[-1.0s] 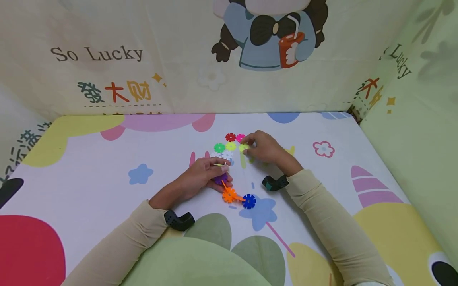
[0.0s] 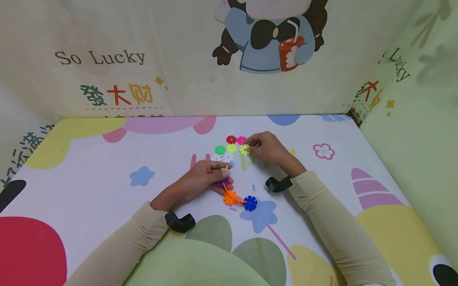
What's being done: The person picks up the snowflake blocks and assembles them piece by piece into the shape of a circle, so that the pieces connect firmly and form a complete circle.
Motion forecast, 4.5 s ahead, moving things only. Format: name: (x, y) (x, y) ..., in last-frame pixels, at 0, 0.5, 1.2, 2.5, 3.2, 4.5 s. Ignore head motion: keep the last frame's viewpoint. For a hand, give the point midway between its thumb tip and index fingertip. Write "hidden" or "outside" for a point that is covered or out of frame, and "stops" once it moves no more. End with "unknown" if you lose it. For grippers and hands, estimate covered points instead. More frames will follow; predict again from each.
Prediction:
yellow snowflake block: (245, 150) (242, 150) (236, 155) (230, 162) (229, 167) (231, 169)
left hand: (230, 172) (230, 173) (230, 173) (231, 175) (230, 181) (231, 183)
right hand: (246, 147) (243, 148) (237, 153) (230, 158) (228, 162) (230, 166)

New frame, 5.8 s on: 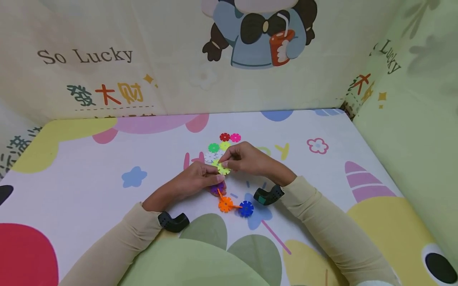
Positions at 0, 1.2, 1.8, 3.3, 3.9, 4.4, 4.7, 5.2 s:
yellow snowflake block: (223, 168) (218, 162) (215, 164) (211, 172) stops
left hand: (225, 183) (220, 172) (218, 169) (213, 175) stops
right hand: (222, 166) (229, 153) (226, 152) (219, 158) (219, 160) (220, 158) stops

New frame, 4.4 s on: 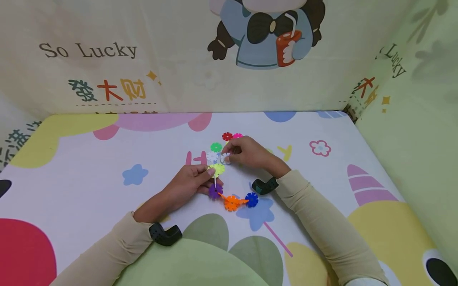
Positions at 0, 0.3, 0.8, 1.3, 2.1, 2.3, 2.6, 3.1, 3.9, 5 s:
multicolored snowflake block chain: (232, 203) (230, 205) (231, 204) (231, 204) (230, 207) (230, 208) (227, 210) (227, 213) (225, 214) (228, 207)
white snowflake block: (225, 157) (227, 156) (227, 158) (226, 158) (223, 163) (223, 164) (222, 167) (222, 171) (221, 171) (217, 165)
right hand: (223, 157) (227, 155) (227, 158) (225, 158) (223, 164) (223, 165) (222, 167) (223, 171) (222, 173) (219, 163)

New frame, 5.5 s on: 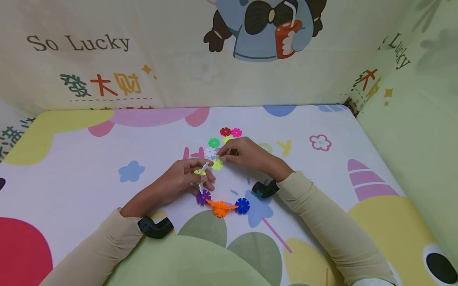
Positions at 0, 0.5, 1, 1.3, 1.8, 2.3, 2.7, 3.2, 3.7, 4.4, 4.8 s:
multicolored snowflake block chain: (221, 208) (226, 199) (226, 203) (226, 204) (227, 201) (227, 202) (227, 202) (227, 203) (225, 209) stops
yellow snowflake block: (201, 172) (197, 178) (200, 179) (200, 179) (200, 177) (200, 178) (201, 179) stops
yellow snowflake block: (217, 164) (217, 164) (217, 164) (220, 162) (221, 159) (217, 154) (212, 154) (208, 157) (209, 161) stops
right hand: (219, 158) (217, 161) (215, 165) (218, 162) (220, 156) (218, 151) (212, 151) (210, 154) (210, 156) stops

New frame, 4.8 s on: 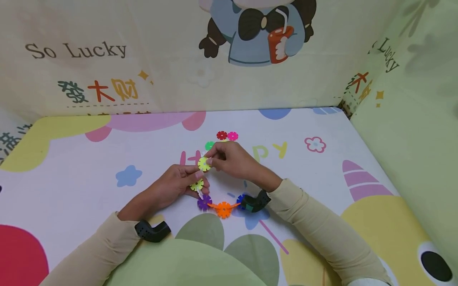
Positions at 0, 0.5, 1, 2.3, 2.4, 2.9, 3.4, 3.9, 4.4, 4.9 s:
multicolored snowflake block chain: (223, 210) (224, 212) (224, 212) (228, 203) stops
pink snowflake block: (233, 136) (233, 136) (233, 136) (233, 136) (233, 136) (231, 136) (234, 136) (233, 141) (224, 144) (217, 153)
left hand: (206, 177) (206, 178) (207, 179) (202, 174) (202, 174) (201, 171) stops
right hand: (205, 162) (205, 165) (206, 164) (227, 142) (231, 138) (232, 134) (233, 137) (234, 137) (229, 143) (222, 153)

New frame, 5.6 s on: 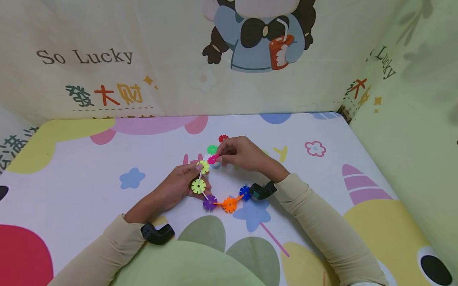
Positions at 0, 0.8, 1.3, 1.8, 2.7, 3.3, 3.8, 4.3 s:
multicolored snowflake block chain: (230, 205) (227, 208) (225, 210) (228, 211) (233, 201) (238, 195) (237, 196) (236, 205)
yellow snowflake block: (198, 186) (197, 188) (195, 189) (196, 191) (198, 196) (203, 195) (202, 197) (201, 199)
white snowflake block: (200, 176) (199, 178) (198, 179) (199, 182) (196, 186) (199, 185) (199, 187) (199, 189)
yellow snowflake block: (203, 167) (204, 169) (203, 170) (202, 171) (196, 177) (198, 177) (199, 179) (199, 181)
pink snowflake block: (213, 159) (211, 164) (210, 166) (208, 167) (203, 166) (202, 166) (204, 167) (206, 169)
right hand: (217, 160) (214, 165) (214, 168) (212, 168) (229, 147) stops

